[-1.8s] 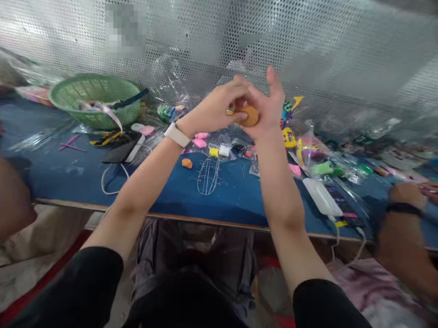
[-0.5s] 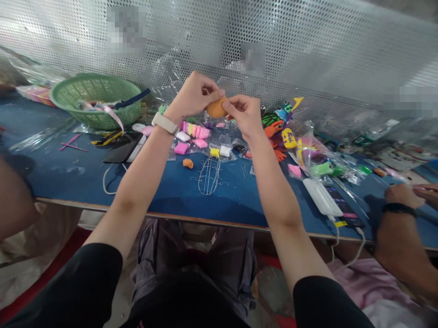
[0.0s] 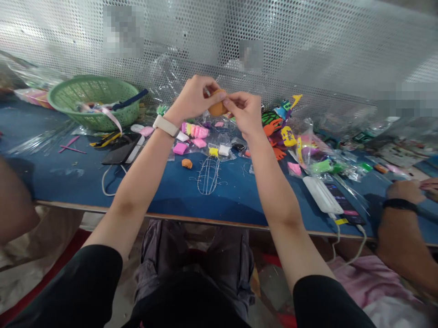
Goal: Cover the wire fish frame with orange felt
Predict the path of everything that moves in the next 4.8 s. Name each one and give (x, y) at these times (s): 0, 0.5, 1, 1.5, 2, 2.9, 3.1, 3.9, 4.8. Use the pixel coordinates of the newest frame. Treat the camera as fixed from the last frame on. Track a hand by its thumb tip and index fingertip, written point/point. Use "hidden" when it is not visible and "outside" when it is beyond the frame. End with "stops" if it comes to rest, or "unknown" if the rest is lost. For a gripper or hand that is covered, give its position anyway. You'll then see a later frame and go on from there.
flat orange felt piece: (218, 104) (220, 106) (225, 102) (226, 101) (235, 104) (236, 101) (238, 101) (243, 102) (245, 102)
left hand: (227, 94)/(219, 100) (227, 101)/(217, 102) (231, 90)/(217, 103) (237, 87)/(215, 103) (243, 95)/(227, 110) (246, 99)/(230, 114) (247, 101)/(232, 116) (249, 102)/(232, 115) (257, 114)/(236, 120)
right hand: (216, 99)/(217, 101) (224, 94)/(221, 100) (230, 89)/(219, 95) (231, 87)/(219, 96) unknown

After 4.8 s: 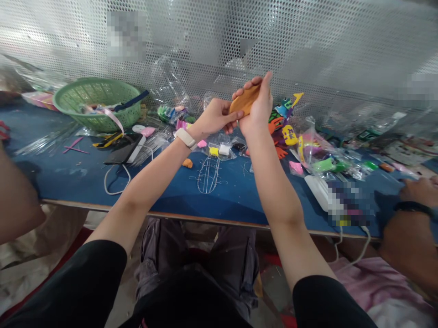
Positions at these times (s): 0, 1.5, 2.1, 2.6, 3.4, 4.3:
flat orange felt piece: (244, 101) (241, 98) (236, 94) (232, 93) (231, 99) (230, 101)
left hand: (255, 113)/(235, 119) (244, 94)/(222, 111) (237, 83)/(223, 101) (238, 88)/(224, 98) (241, 87)/(229, 95) (242, 87)/(228, 97)
right hand: (277, 60)/(252, 84) (254, 71)/(234, 71) (238, 80)/(218, 78) unknown

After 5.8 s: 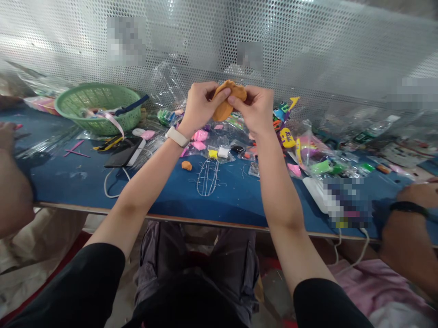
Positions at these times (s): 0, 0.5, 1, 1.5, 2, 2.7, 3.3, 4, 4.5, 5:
flat orange felt piece: (228, 98) (232, 99) (235, 98) (235, 99) (238, 99) (237, 99) (216, 134) (213, 151) (213, 152) (215, 148)
left hand: (235, 87)/(218, 104) (230, 99)/(218, 109) (236, 106)/(215, 113) (239, 102)/(218, 113) (245, 105)/(229, 118) (244, 106)/(228, 116) (221, 142)/(210, 146) (204, 155)/(208, 154) (199, 153)/(209, 148) (205, 147)/(204, 154)
right hand: (228, 100)/(226, 98) (225, 95)/(228, 97) (231, 87)/(234, 99) (232, 87)/(230, 93) (238, 81)/(222, 84) (235, 80)/(221, 81) (217, 123)/(211, 129) (215, 152)/(209, 146) (217, 154)/(208, 144) (219, 149)/(212, 144)

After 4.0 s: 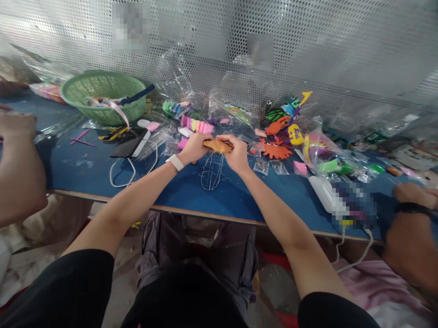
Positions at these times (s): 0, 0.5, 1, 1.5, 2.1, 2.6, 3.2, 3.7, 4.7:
left hand: (209, 149)/(213, 148) (204, 147)/(214, 143) (210, 141)/(209, 148) (213, 141)/(214, 143) stops
right hand: (220, 146)/(215, 140) (223, 148)/(214, 138) (224, 144)/(218, 138) (221, 139)/(216, 140) (220, 140)/(217, 136) (219, 141)/(215, 137) (217, 142)/(217, 140) (221, 141)/(221, 132) (225, 141)/(222, 138)

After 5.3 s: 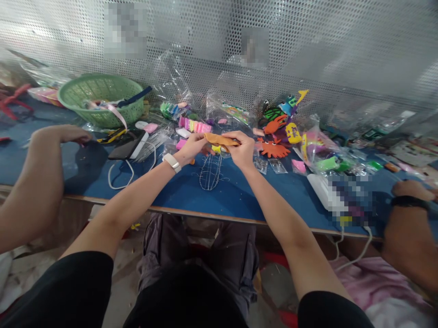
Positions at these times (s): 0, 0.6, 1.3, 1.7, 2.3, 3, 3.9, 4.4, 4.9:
flat orange felt piece: (220, 140) (219, 142) (219, 142) (218, 139) (217, 139) (220, 137) (224, 136) (227, 137) (229, 137)
left hand: (212, 139)/(217, 141) (215, 146)/(216, 146) (221, 147)/(221, 147) (219, 145)/(220, 145) (221, 144)/(220, 144) (224, 145)/(221, 149) stops
right hand: (223, 141)/(220, 138) (223, 142)/(218, 138) (224, 142)/(218, 136) (223, 139)/(218, 135) (222, 139)/(218, 136) (226, 136)/(222, 134) (228, 132)/(223, 135) (233, 129)/(229, 131) (238, 127)/(232, 136)

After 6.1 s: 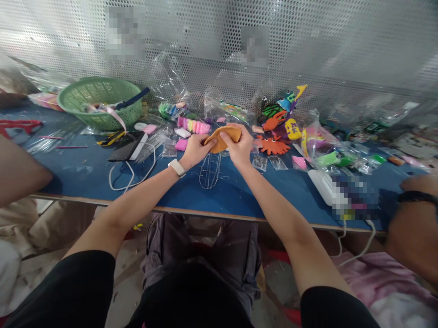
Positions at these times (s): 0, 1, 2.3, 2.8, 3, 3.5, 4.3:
flat orange felt piece: (224, 138) (214, 146) (208, 166) (207, 155) (212, 156) (214, 156) (224, 148)
wire fish frame: (209, 169) (209, 169) (209, 169) (205, 161) (209, 161) (211, 161) (219, 155)
left hand: (216, 140)/(207, 149) (208, 148)/(213, 147) (214, 153)/(206, 156) (214, 136)/(214, 134) (211, 139)/(208, 135) (212, 134)/(211, 137) (214, 137)/(215, 131)
right hand: (221, 132)/(226, 127) (212, 150)/(204, 145) (215, 159)/(219, 155) (218, 142)/(222, 140) (220, 139)/(229, 138) (215, 144)/(220, 147) (228, 132)/(230, 137)

